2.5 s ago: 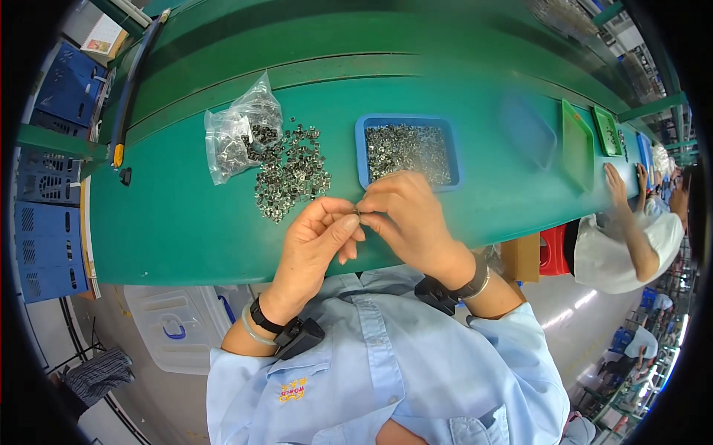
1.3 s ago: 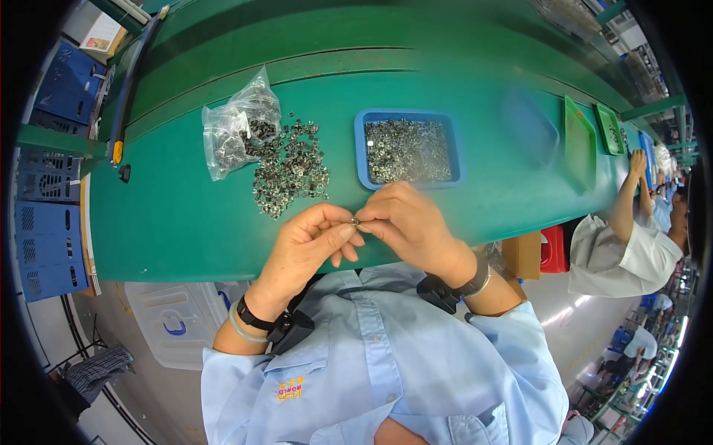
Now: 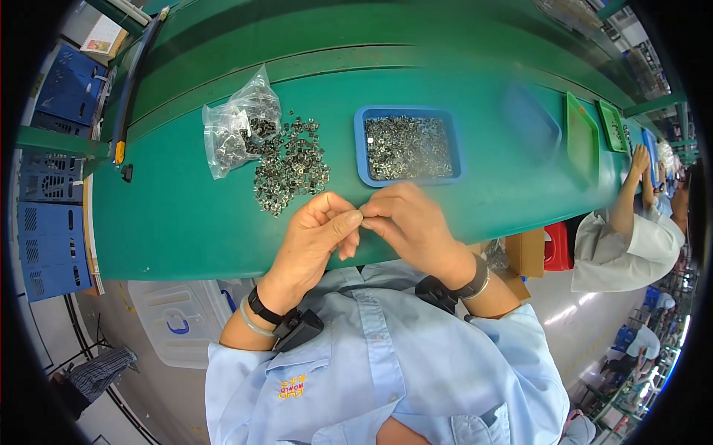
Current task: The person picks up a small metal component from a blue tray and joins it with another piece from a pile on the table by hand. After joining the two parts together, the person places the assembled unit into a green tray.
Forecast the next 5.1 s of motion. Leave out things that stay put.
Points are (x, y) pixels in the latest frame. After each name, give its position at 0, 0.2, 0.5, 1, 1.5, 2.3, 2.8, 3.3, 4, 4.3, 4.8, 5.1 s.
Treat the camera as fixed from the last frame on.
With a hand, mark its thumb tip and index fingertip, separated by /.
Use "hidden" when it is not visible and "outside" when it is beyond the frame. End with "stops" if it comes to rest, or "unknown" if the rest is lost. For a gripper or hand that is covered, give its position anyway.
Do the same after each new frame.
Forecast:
small metal component: hidden hidden hidden hidden hidden hidden (332, 208) (354, 210) (360, 215) (358, 216) (357, 212) (365, 217)
left hand: (351, 212)/(352, 219) (347, 207)/(351, 216) (344, 211)/(355, 220) (351, 215)/(356, 221) (350, 209)/(359, 222) (318, 229)/(328, 231) (315, 218)/(328, 219) (343, 214)/(352, 209) (349, 213)/(355, 215) stops
right hand: (366, 221)/(368, 213) (366, 221)/(369, 211) (366, 226)/(370, 216) (368, 227)/(372, 219) (369, 227)/(372, 219) (362, 186)/(358, 175) (342, 213)/(337, 201) (365, 217)/(364, 202) (368, 220)/(368, 210) (367, 222)/(367, 212) (366, 218)/(367, 210) (368, 225)/(371, 216)

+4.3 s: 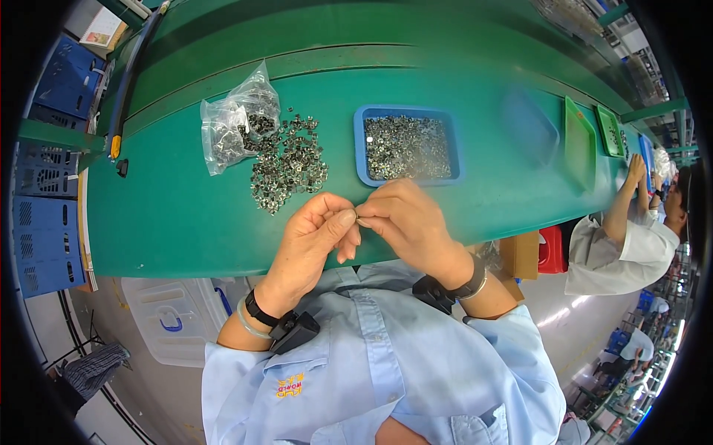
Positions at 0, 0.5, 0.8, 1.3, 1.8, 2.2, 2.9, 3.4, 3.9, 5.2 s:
small metal component: hidden hidden hidden hidden hidden hidden (331, 164) (336, 176) (332, 181) (328, 186)
left hand: (346, 211)/(352, 217) (347, 208)/(350, 216) (344, 209)/(352, 217) (346, 214)/(352, 218) (352, 209)/(357, 214) (354, 207)/(359, 210) (305, 214)/(315, 210) (314, 197)/(324, 195) (319, 172)/(327, 174) (313, 181)/(328, 190)
right hand: (366, 221)/(366, 211) (364, 218)/(365, 209) (366, 225)/(370, 215) (365, 227)/(369, 216) (369, 219)/(371, 211) (368, 218)/(370, 211) (346, 165)/(341, 157) (349, 183)/(348, 174) (341, 192)/(342, 179) (337, 192)/(336, 181)

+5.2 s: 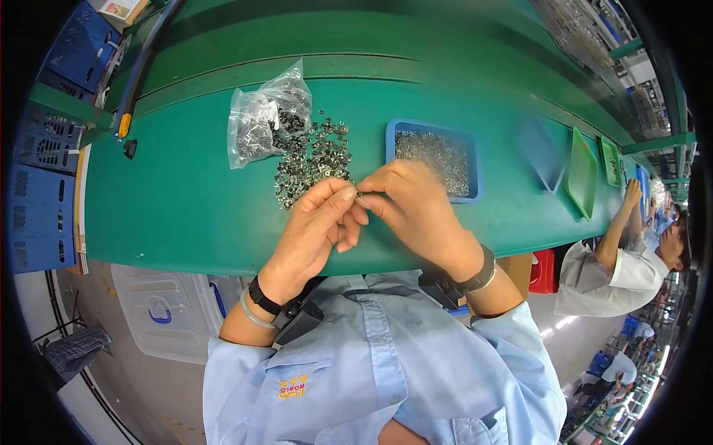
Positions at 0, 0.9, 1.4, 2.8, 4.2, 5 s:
small metal component: (359, 194) (376, 211) (381, 216) (384, 223) hidden hidden
left hand: (345, 188)/(357, 198) (365, 204)/(372, 209) (370, 208)/(371, 213) (372, 218)/(379, 226) (334, 223)/(346, 219) (356, 215)/(369, 214)
right hand: (366, 201)/(368, 190) (382, 215)/(387, 207) (385, 223)/(390, 213) (388, 233)/(394, 224) (390, 184)/(383, 178) (374, 225)/(376, 209)

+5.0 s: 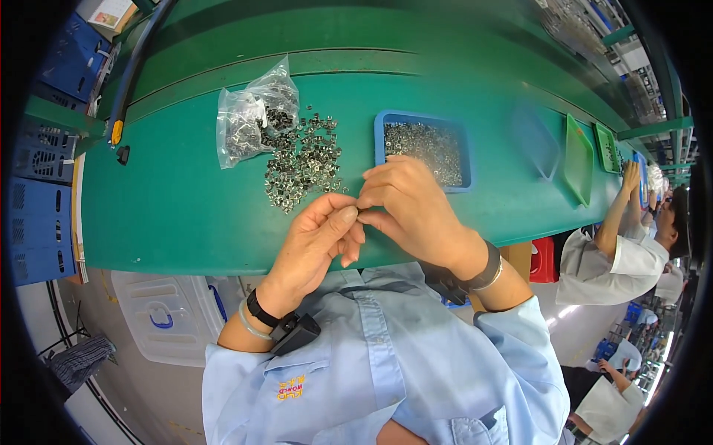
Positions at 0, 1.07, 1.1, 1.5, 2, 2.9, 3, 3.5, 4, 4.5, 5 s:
small metal component: (358, 209) (369, 215) (370, 215) (372, 216) (372, 215) (353, 203) (351, 202) (357, 212) (382, 198) (379, 207) (376, 214)
left hand: (347, 209)/(361, 208) (360, 213)/(363, 217) (360, 214)/(363, 218) (364, 215)/(365, 221) (362, 212)/(365, 219) (339, 141)/(359, 147) (331, 142)/(352, 143) (331, 148)/(367, 139) (369, 194)/(378, 197) (364, 202)/(378, 206) (369, 210)/(373, 213)
right hand: (367, 218)/(366, 202) (377, 224)/(383, 213) (377, 225)/(382, 214) (377, 227)/(382, 217) (377, 224)/(382, 214) (388, 175)/(393, 165) (393, 182)/(398, 172) (365, 223)/(365, 206) (388, 207)/(396, 195) (384, 218)/(391, 204) (380, 221)/(388, 209)

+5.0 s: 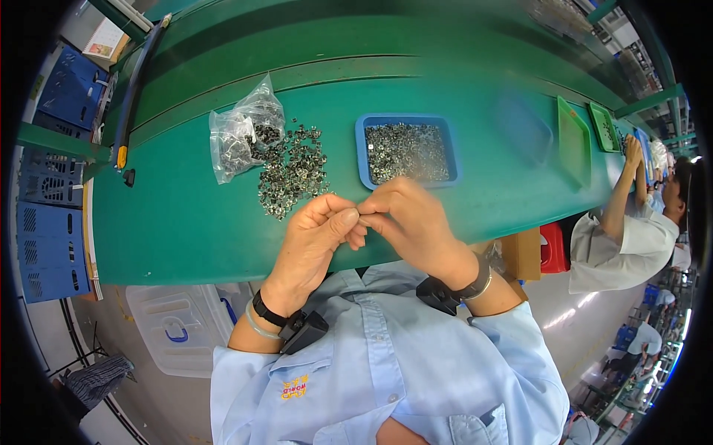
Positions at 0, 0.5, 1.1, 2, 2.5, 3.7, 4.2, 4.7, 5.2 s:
small metal component: (359, 214) (366, 212) (371, 216) (374, 213) (372, 214) (370, 206) (386, 186) (391, 188) (391, 191)
left hand: (351, 210)/(356, 213) (354, 210)/(362, 216) (360, 213)/(365, 216) (363, 210)/(368, 215) (363, 211)/(369, 215) (357, 198)/(369, 204) (371, 184)/(380, 183) (379, 182)/(386, 181) (379, 188)/(392, 190)
right hand: (364, 220)/(368, 208) (371, 222)/(375, 210) (374, 224)/(378, 212) (374, 222)/(380, 209) (376, 222)/(380, 210) (380, 215)/(380, 203) (398, 200)/(394, 189) (399, 196)/(402, 186) (401, 197)/(402, 186)

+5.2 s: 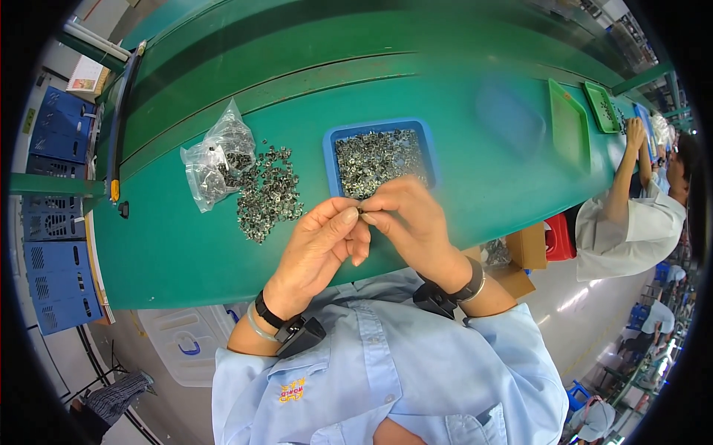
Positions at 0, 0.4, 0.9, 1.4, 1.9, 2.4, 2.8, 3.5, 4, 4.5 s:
small metal component: hidden hidden hidden hidden hidden hidden hidden (303, 218) (329, 231) (338, 236)
left hand: (347, 209)/(362, 209) (341, 214)/(352, 217) (339, 219)/(348, 221) (337, 217)/(347, 222) (333, 213)/(347, 221) (344, 202)/(358, 209) (313, 244)/(329, 232) (288, 225)/(304, 215) (316, 231)/(333, 231) (325, 235)/(335, 234)
right hand: (371, 216)/(369, 205) (366, 221)/(364, 209) (362, 224)/(360, 213) (359, 223)/(355, 213) (360, 222)/(357, 210) (369, 208)/(368, 198) (354, 183)/(346, 176) (316, 222)/(308, 211) unknown

